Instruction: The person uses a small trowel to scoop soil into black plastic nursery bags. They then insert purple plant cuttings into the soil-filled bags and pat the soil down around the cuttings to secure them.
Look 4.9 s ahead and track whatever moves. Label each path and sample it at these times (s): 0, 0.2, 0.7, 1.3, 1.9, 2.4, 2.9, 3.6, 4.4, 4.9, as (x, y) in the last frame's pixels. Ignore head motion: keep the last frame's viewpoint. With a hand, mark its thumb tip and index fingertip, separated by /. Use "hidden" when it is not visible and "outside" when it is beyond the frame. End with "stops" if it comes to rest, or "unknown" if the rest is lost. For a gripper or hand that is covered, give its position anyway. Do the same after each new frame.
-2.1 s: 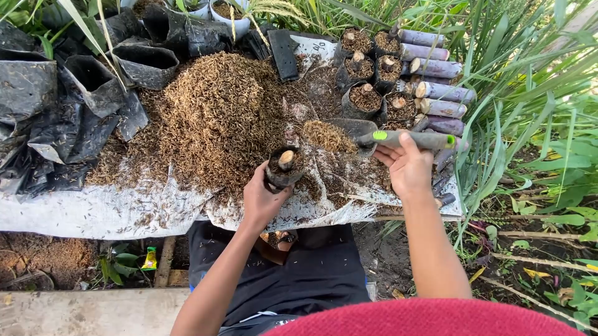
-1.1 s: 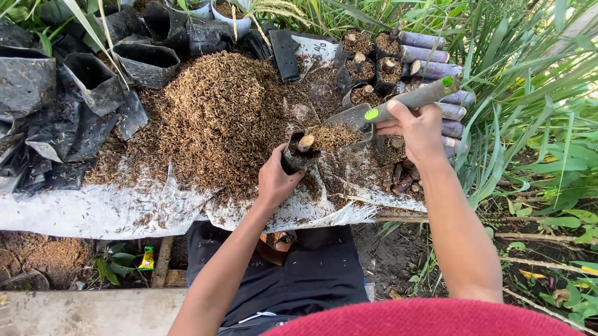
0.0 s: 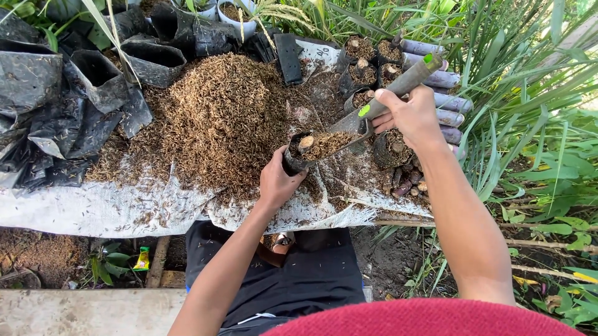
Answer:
gray garden trowel with green accents: (363, 113) (365, 112) (359, 106) (344, 105) (326, 111) (332, 124) (357, 116) (340, 125) (354, 118) (364, 104)
right hand: (377, 91)/(384, 93) (382, 90)/(389, 92) (373, 90)/(376, 84) (357, 94)/(361, 72) (350, 112)/(346, 89) (353, 122)/(353, 107) (381, 116)/(396, 95) (360, 127)/(365, 111) (381, 116)/(385, 98) (385, 101)/(393, 76)

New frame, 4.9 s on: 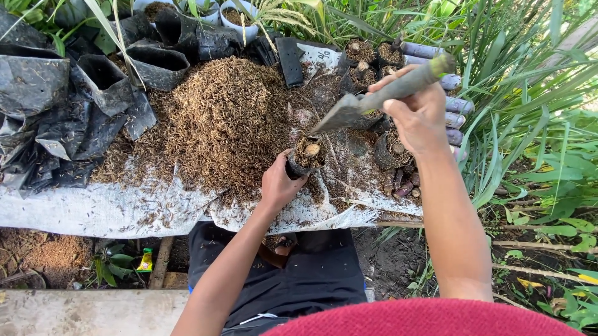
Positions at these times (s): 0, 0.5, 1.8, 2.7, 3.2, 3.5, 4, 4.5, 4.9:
gray garden trowel with green accents: (364, 105) (384, 127) (372, 119) (364, 115) (349, 118) (344, 124) (341, 132) (393, 129) (361, 143)
right hand: (385, 102)/(392, 77) (414, 132)/(433, 110) (399, 120)/(416, 97) (383, 107)/(404, 83) (372, 108)/(390, 80) (365, 119)/(381, 90) (360, 129)/(370, 99) (419, 122)/(446, 101) (371, 139)/(382, 126)

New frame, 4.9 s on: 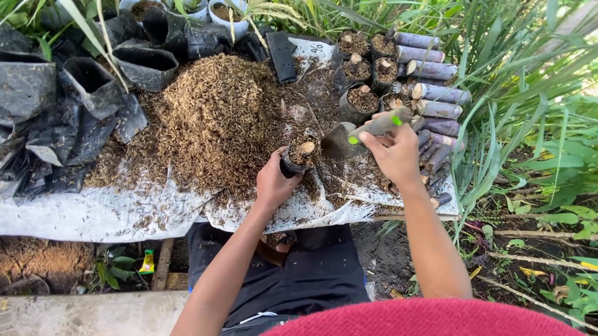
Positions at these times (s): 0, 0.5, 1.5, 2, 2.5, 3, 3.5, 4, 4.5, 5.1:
gray garden trowel with green accents: (355, 138) (342, 126) (361, 152) (361, 111) (355, 96) (369, 122) (355, 133) (362, 129) (357, 121) (343, 112)
right hand: (365, 133)/(376, 120) (346, 119)/(357, 119) (382, 175)/(384, 162) (362, 145)/(352, 143) (347, 129)/(339, 125) (325, 149)/(332, 138) (319, 153)/(327, 146) (319, 145)/(325, 141) (313, 138)/(320, 133) (305, 133)/(312, 127)

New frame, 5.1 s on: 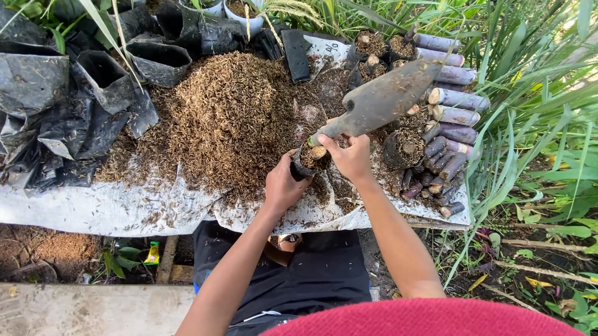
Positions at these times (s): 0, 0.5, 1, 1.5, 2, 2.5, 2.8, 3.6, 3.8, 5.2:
gray garden trowel with green accents: (360, 116) (346, 124) (335, 125) (342, 136) (346, 144) (346, 141) (347, 149) (357, 209) (361, 190) (371, 124)
right hand: (320, 136)/(327, 130) (312, 139)/(317, 136) (308, 143)/(315, 139) (305, 152)/(316, 153) (308, 157)/(316, 157) (313, 162)/(316, 153) (314, 167)/(317, 159) (327, 185)/(325, 177) (330, 182)/(328, 173) (332, 140)/(327, 133)

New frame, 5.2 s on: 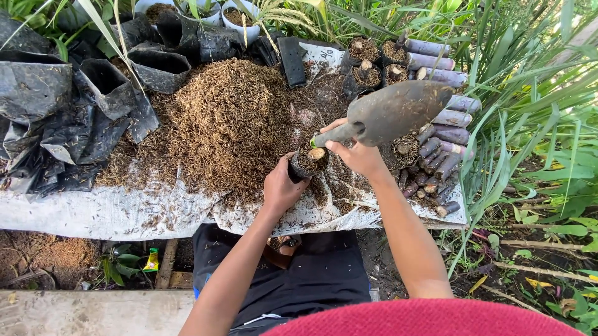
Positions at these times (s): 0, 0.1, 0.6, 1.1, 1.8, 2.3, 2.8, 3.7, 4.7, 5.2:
gray garden trowel with green accents: (364, 125) (359, 125) (359, 92) (320, 135) stops
black nursery bag with soil and a cutting: (308, 161) (309, 161) (308, 160) (309, 160) (310, 160) (332, 150) (362, 141) (363, 147) (362, 146) (371, 139)
left hand: (308, 178)/(294, 154) (308, 179)/(294, 154) (307, 177)/(294, 154) (309, 176)/(294, 153) (306, 179)/(293, 155) (310, 178)/(293, 148) (313, 176)/(302, 152) (328, 170)/(323, 155) (342, 160)/(338, 138) (344, 159)/(339, 136)
right hand: (327, 142)/(323, 134) (326, 142)/(320, 137) (347, 124)/(352, 118) (331, 164)/(331, 142) (292, 173)/(331, 125) (314, 159)/(354, 119) (346, 144)/(380, 116) (342, 150)/(386, 131) (347, 159)/(379, 148) (356, 170)/(371, 159)

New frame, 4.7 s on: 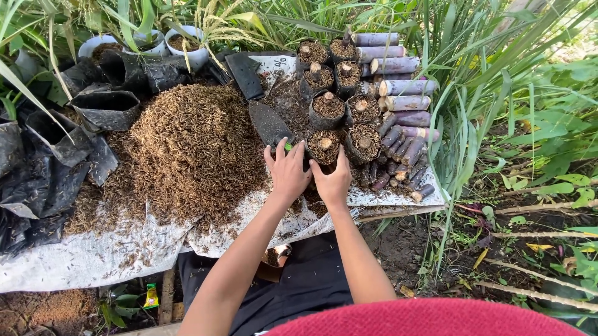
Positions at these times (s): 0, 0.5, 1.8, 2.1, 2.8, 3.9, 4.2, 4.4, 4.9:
gray garden trowel with green accents: (285, 144) (285, 144) (285, 144) (285, 144) (286, 145) (287, 142) (279, 140) (282, 161) (297, 146)
left hand: (310, 164)/(302, 143) (312, 163)/(303, 141) (325, 157)/(311, 129) (309, 156)/(296, 129) (273, 190)/(269, 178) stops
right hand: (312, 163)/(342, 146) (324, 172)/(337, 158) (323, 189)/(328, 176) (313, 189)/(318, 176) (292, 171)/(299, 159) (306, 173)/(298, 150) (295, 169)/(284, 147) (306, 195)/(290, 168) (301, 177)/(307, 154)

